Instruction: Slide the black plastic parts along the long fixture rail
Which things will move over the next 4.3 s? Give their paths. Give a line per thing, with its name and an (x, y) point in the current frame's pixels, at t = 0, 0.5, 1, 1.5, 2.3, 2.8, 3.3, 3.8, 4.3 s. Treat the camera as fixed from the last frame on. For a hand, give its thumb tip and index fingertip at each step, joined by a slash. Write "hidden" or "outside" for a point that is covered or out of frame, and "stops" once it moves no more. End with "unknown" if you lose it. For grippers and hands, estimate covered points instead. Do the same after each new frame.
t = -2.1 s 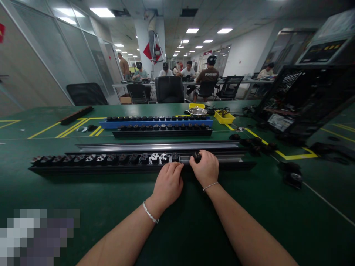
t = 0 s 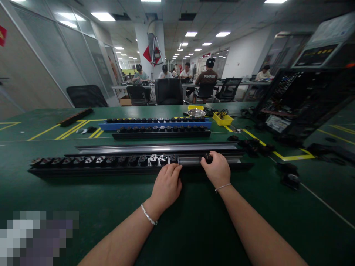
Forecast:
black plastic socket module: (209, 158) (214, 157) (221, 157) (224, 157) (228, 156) (229, 156) (232, 157) (234, 157) (238, 157)
right hand: (205, 158)/(207, 156) (211, 157)/(214, 155) (216, 157)/(220, 153) (220, 156)/(224, 153) (224, 157)/(228, 155) (225, 157)/(229, 153) (227, 157)/(232, 153) (230, 157)/(233, 154) (233, 157)/(237, 154)

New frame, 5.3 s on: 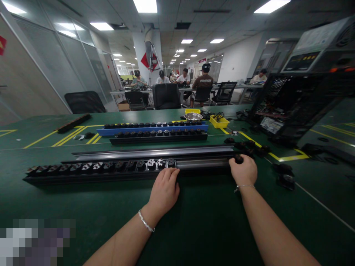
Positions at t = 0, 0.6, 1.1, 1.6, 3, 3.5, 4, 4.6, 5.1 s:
black plastic socket module: (239, 159) (241, 159) (242, 159) (245, 159) (252, 159) (266, 162) (264, 161) stops
right hand: (233, 159)/(237, 156) (235, 159)/(238, 156) (237, 159)/(240, 156) (240, 159)/(243, 156) (246, 158)/(249, 156) (259, 163)/(265, 162) unknown

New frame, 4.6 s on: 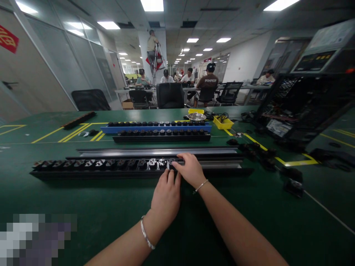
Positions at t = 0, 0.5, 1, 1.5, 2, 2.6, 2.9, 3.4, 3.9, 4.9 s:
black plastic socket module: (174, 162) (174, 162) (175, 162) (177, 162) (179, 162) (181, 162) (181, 162) (186, 162) (190, 164) (196, 164)
right hand: (176, 162)/(177, 157) (170, 164)/(172, 160) (172, 164)/(173, 161) (174, 164)/(176, 160) (177, 163)/(180, 158) (179, 164)/(181, 160) (180, 164)/(182, 160) (185, 163)/(187, 160) (187, 164)/(191, 164) (193, 164)/(197, 163)

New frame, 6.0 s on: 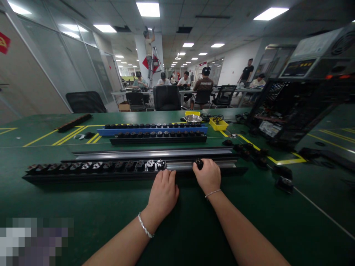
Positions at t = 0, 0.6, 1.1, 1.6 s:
black plastic socket module: (199, 164) (204, 164) (207, 164) (209, 163)
right hand: (196, 163)/(200, 162) (200, 163)/(204, 162) (204, 163)/(207, 163) (205, 163)/(209, 163)

